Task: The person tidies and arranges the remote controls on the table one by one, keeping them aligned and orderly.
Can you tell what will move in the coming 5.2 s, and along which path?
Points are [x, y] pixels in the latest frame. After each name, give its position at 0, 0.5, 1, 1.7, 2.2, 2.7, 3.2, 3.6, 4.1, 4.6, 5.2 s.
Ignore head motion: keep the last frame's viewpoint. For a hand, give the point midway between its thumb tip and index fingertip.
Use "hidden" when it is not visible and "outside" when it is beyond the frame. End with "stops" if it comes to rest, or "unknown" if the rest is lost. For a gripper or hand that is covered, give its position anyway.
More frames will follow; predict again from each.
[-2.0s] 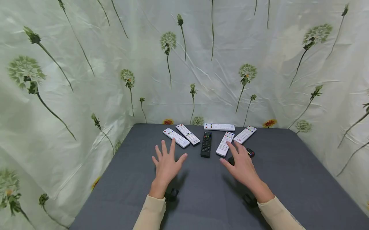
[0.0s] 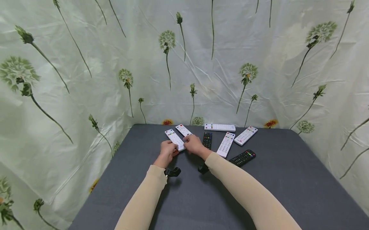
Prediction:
white remote control with colored buttons: [175, 140] [173, 140] [172, 138] [167, 144] [163, 156] [160, 164] [158, 165] [158, 166] [157, 167] [162, 159] [162, 159]
left hand: [174, 145] [172, 145] [168, 143] [161, 151] [156, 163] [152, 170] [150, 172] [149, 172] [150, 166] [157, 149] [172, 136]
right hand: [183, 142] [179, 145] [175, 143] [169, 149] [164, 161] [161, 168] [159, 171] [158, 171] [160, 167] [166, 154] [183, 138]

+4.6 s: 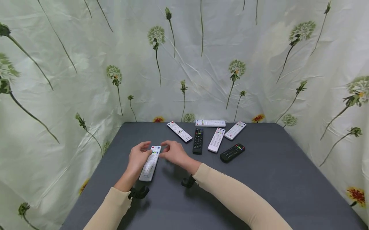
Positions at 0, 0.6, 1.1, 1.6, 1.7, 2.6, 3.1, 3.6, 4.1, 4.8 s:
white remote control with red power button: [179, 132] [179, 132] [179, 132] [181, 131] [180, 130] [178, 131] [177, 130] [178, 130] [176, 134] [173, 143]
left hand: [149, 147] [164, 133] [172, 132] [178, 135] [180, 136] [179, 140] [177, 139] [176, 139] [173, 143] [166, 153]
right hand: [158, 151] [175, 135] [185, 130] [186, 132] [186, 133] [183, 135] [182, 136] [181, 137] [178, 141] [174, 150]

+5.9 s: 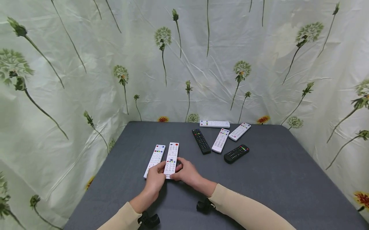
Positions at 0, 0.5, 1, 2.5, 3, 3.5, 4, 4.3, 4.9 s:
black rectangular remote control: [201, 141] [201, 141] [201, 141] [201, 141] [201, 141] [208, 137] stops
left hand: [162, 170] [161, 172] [161, 173] [176, 152] [188, 146] [194, 144] [196, 147] stops
right hand: [171, 168] [171, 170] [171, 171] [191, 146] [201, 139] [203, 140] [203, 142] [203, 144] [203, 145]

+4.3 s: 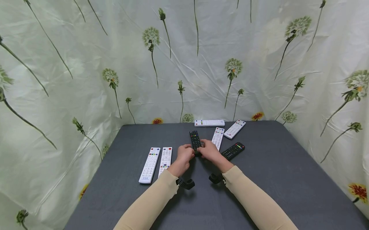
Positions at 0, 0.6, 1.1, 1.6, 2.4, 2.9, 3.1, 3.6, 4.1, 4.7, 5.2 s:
black rectangular remote control: [196, 142] [195, 142] [194, 141] [192, 140] [189, 148] [184, 153] [182, 155] [178, 162] [176, 164] [176, 165] [174, 167]
left hand: [191, 150] [191, 148] [190, 148] [189, 150] [185, 158] [180, 164] [178, 167] [175, 172] stops
right hand: [198, 144] [198, 146] [197, 144] [196, 145] [192, 153] [188, 159] [186, 161] [183, 166] [181, 169] stops

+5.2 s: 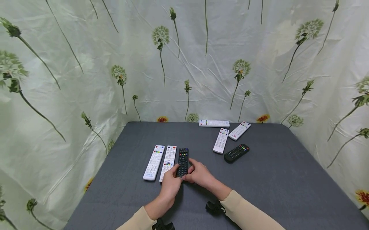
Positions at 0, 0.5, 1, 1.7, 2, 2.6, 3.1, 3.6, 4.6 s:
left hand: [178, 172] [177, 169] [182, 155] [198, 139] [204, 137] [209, 142] [210, 146] stops
right hand: [184, 169] [185, 169] [190, 162] [206, 141] [216, 137] [221, 138] [222, 141] [221, 144] [219, 142]

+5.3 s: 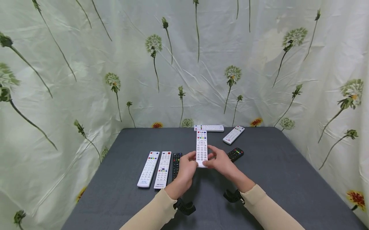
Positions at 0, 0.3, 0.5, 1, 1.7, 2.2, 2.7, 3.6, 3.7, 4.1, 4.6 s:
white remote control with gray buttons: [202, 149] [199, 156] [197, 160] [196, 164] [194, 170] stops
left hand: [196, 159] [193, 167] [192, 170] [192, 173] [191, 179] [189, 180] [189, 177] [187, 166] [190, 162] [203, 156] [215, 154]
right hand: [204, 155] [200, 162] [199, 166] [199, 170] [197, 176] [196, 177] [195, 177] [201, 163] [203, 159] [213, 153] [229, 150]

